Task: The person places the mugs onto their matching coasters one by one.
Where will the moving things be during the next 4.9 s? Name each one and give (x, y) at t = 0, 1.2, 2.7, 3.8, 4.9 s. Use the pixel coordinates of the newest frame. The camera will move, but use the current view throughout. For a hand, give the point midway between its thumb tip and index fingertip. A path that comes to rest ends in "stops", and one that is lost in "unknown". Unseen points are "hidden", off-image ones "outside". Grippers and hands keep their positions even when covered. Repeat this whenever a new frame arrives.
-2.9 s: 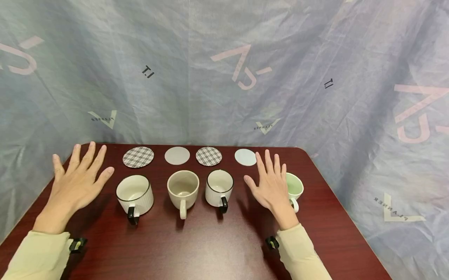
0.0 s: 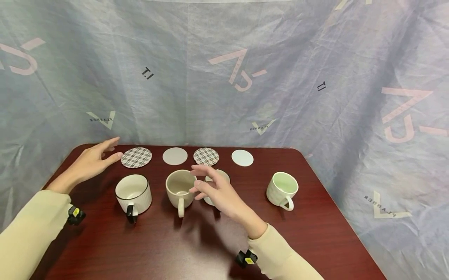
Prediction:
left hand: (121, 145) (126, 153) (124, 158) stops
right hand: (192, 175) (160, 199) (134, 218) (124, 216) (122, 216)

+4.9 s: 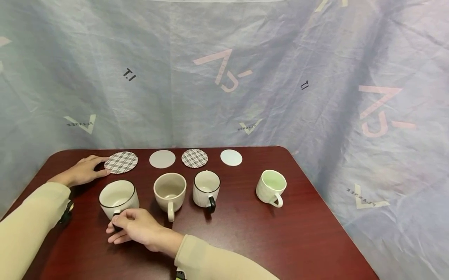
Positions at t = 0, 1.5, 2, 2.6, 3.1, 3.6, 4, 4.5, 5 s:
large white mug with black rim and handle: (119, 201) (121, 194) (118, 183) (113, 167) (114, 160) (115, 154) (116, 151) stops
right hand: (108, 225) (115, 216) (112, 203) (107, 186) (108, 176) (108, 170) (108, 166) stops

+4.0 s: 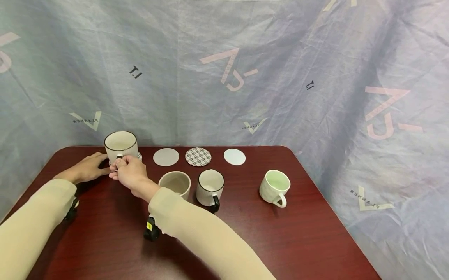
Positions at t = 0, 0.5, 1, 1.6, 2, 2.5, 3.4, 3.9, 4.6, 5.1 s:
left hand: (111, 163) (111, 163) (110, 163) (111, 163) (110, 162) (110, 163) (110, 163) (112, 163) (108, 158) (106, 153)

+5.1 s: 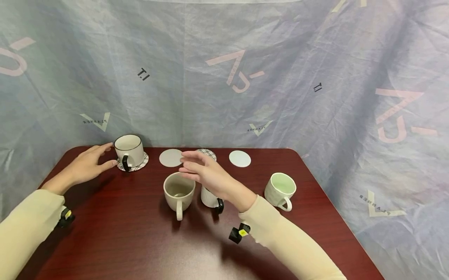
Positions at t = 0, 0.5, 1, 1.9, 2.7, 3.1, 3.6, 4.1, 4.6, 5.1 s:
left hand: (114, 153) (120, 149) (137, 151) (159, 156) (163, 158) stops
right hand: (183, 160) (199, 168) (207, 177) (209, 193) (205, 203) (200, 208) stops

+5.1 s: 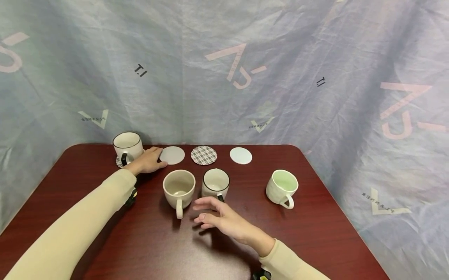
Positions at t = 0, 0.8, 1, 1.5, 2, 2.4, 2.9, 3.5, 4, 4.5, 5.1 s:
right hand: (197, 210) (192, 214) (192, 214) (188, 214) (183, 213) (177, 212) (173, 214) (174, 211) (174, 211) (175, 210) (174, 207)

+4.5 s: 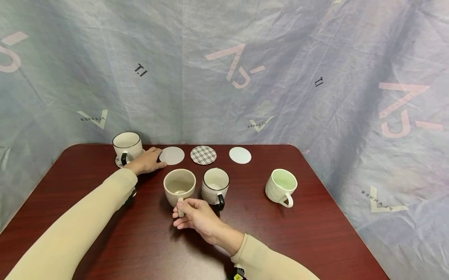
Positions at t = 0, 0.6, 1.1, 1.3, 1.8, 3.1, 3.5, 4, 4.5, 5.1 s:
beige mug: (180, 188) (178, 187) (181, 173) (183, 166) (182, 154) (173, 142) (174, 144) (172, 144) stops
right hand: (175, 208) (175, 205) (178, 191) (180, 183) (178, 167) (170, 151) stops

